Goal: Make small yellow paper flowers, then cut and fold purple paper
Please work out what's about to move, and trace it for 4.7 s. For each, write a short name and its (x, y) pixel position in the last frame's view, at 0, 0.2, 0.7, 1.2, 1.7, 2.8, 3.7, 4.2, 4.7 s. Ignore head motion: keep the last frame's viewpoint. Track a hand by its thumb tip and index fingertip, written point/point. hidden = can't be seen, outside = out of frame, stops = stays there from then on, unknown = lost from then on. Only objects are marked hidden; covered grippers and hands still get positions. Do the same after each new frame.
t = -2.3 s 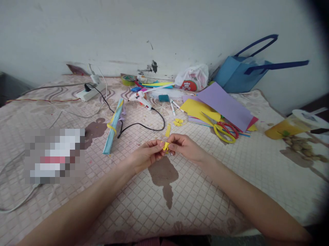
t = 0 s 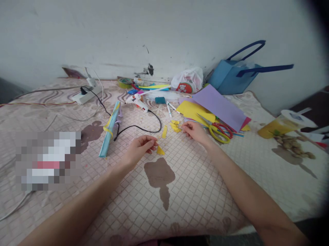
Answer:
folded yellow paper piece: (160, 150) (160, 150) (161, 150) (161, 151) (158, 144) (159, 146) (166, 144) (168, 143) (170, 146)
scissors with yellow and red handles: (215, 128) (215, 128) (215, 128) (219, 127) (170, 132) (174, 139) (184, 138) (195, 137) (196, 140)
left hand: (156, 141)/(156, 142) (156, 146)/(156, 146) (159, 152)/(158, 149) (161, 151)/(158, 150) (165, 146)/(159, 147) (167, 146)/(162, 150) (173, 147)/(167, 146) (170, 145)/(168, 145) (170, 148)/(170, 146)
right hand: (182, 127)/(183, 129) (191, 124)/(192, 126) (216, 133)/(222, 129) (217, 132)/(222, 131) (167, 144)/(172, 140) (167, 147)/(170, 144) (172, 146)/(178, 140) (179, 143)/(181, 142) (175, 147)/(178, 144)

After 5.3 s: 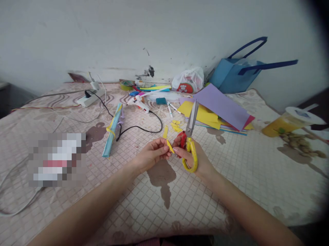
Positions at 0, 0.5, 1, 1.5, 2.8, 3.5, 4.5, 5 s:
folded yellow paper piece: (170, 146) (169, 145) (170, 148) (171, 148) (168, 149) (169, 145) (172, 127) (171, 128)
scissors with yellow and red handles: (188, 139) (188, 139) (189, 139) (190, 139) (183, 141) (187, 139) (188, 156) (187, 156)
left hand: (170, 148)/(169, 147) (170, 148)/(168, 146) (171, 151)/(169, 148) (170, 151)/(169, 149) (172, 147)/(167, 148) (172, 147)/(167, 148) (178, 129)/(172, 136) (177, 131)/(172, 137)
right hand: (174, 149)/(177, 144) (173, 153)/(177, 144) (176, 152)/(177, 143) (176, 150)/(178, 144) (171, 153)/(175, 144) (174, 147)/(178, 142) (178, 159)/(180, 162) (178, 159)/(185, 165)

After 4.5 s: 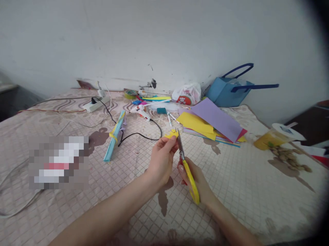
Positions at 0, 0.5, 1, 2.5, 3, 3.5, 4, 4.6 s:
folded yellow paper piece: (172, 135) (171, 137) (171, 137) (170, 139) (169, 139) (166, 140) stops
left hand: (177, 137)/(171, 144) (176, 139)/(171, 145) (176, 139)/(171, 145) (174, 141)/(169, 145) (173, 141)/(167, 145) (170, 142)/(164, 144) (169, 144)/(164, 146) (170, 145)/(164, 147)
right hand: (177, 166)/(178, 169) (176, 166)/(182, 172) (175, 168)/(181, 171) (179, 170)/(187, 174) (180, 171)/(188, 176) (181, 173)/(189, 178) stops

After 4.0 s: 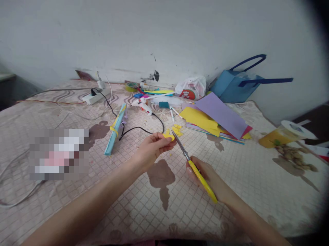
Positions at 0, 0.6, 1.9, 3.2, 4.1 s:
folded yellow paper piece: (169, 136) (169, 137) (168, 139) (165, 144) (163, 149)
scissors with yellow and red handles: (191, 163) (190, 162) (190, 165) (209, 146) (209, 134)
left hand: (173, 139)/(167, 141) (173, 140)/(167, 142) (172, 142)/(166, 143) (167, 144)/(163, 145) (165, 146)/(161, 148)
right hand: (185, 169)/(191, 173) (185, 169)/(190, 174) (185, 173)/(194, 177) (204, 145)/(209, 144) (163, 150)/(168, 151)

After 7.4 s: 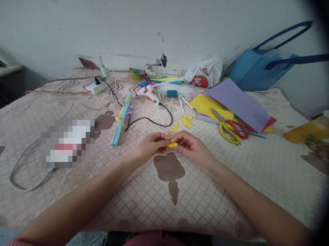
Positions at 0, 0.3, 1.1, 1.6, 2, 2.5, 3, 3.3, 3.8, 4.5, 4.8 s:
smartphone with charging cable: (68, 142) (68, 142) (68, 142) (68, 142) (68, 142) (68, 142) (68, 142) (68, 142) (68, 142) (72, 139) (78, 135)
left hand: (174, 143)/(171, 142) (174, 144)/(170, 140) (173, 146)/(172, 141) (174, 146)/(172, 139) (174, 144)/(171, 139) (174, 145)/(171, 139) (175, 146)/(170, 138) (175, 146)/(170, 137) (174, 148)/(170, 138) (76, 144)/(62, 138) (89, 136)/(73, 129)
right hand: (176, 147)/(172, 143) (174, 146)/(175, 146) (173, 144)/(174, 143) (174, 143)/(176, 144) (174, 141)/(176, 143) (174, 141)/(177, 143) (173, 140)/(176, 140) (172, 141)/(176, 143) (172, 142)/(176, 146) stops

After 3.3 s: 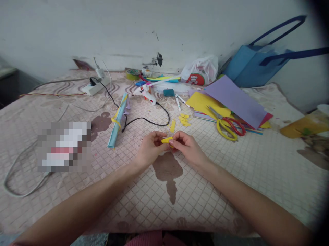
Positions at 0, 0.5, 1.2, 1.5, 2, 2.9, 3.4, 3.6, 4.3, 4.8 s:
folded yellow paper piece: (167, 140) (167, 141) (169, 143) (170, 143) (172, 140) (171, 151) (171, 154) (170, 154) (168, 154) (167, 152)
smartphone with charging cable: (65, 146) (65, 146) (68, 142) (74, 137) (81, 125) stops
left hand: (172, 145)/(167, 136) (172, 148)/(167, 138) (72, 147)/(57, 142) (86, 138)/(69, 131) (90, 124)/(74, 117) (165, 150)/(171, 149) (167, 157)/(173, 153) (167, 158)/(172, 154) (169, 157)/(166, 155) (170, 154)/(165, 152)
right hand: (169, 140)/(173, 143) (169, 142)/(173, 145) (169, 142)/(174, 146) (171, 142)/(175, 146) (173, 139)/(178, 143) (170, 150)/(174, 150) (171, 152)/(174, 152) (171, 153)/(174, 152) (169, 153)/(172, 153) (168, 151)/(171, 152)

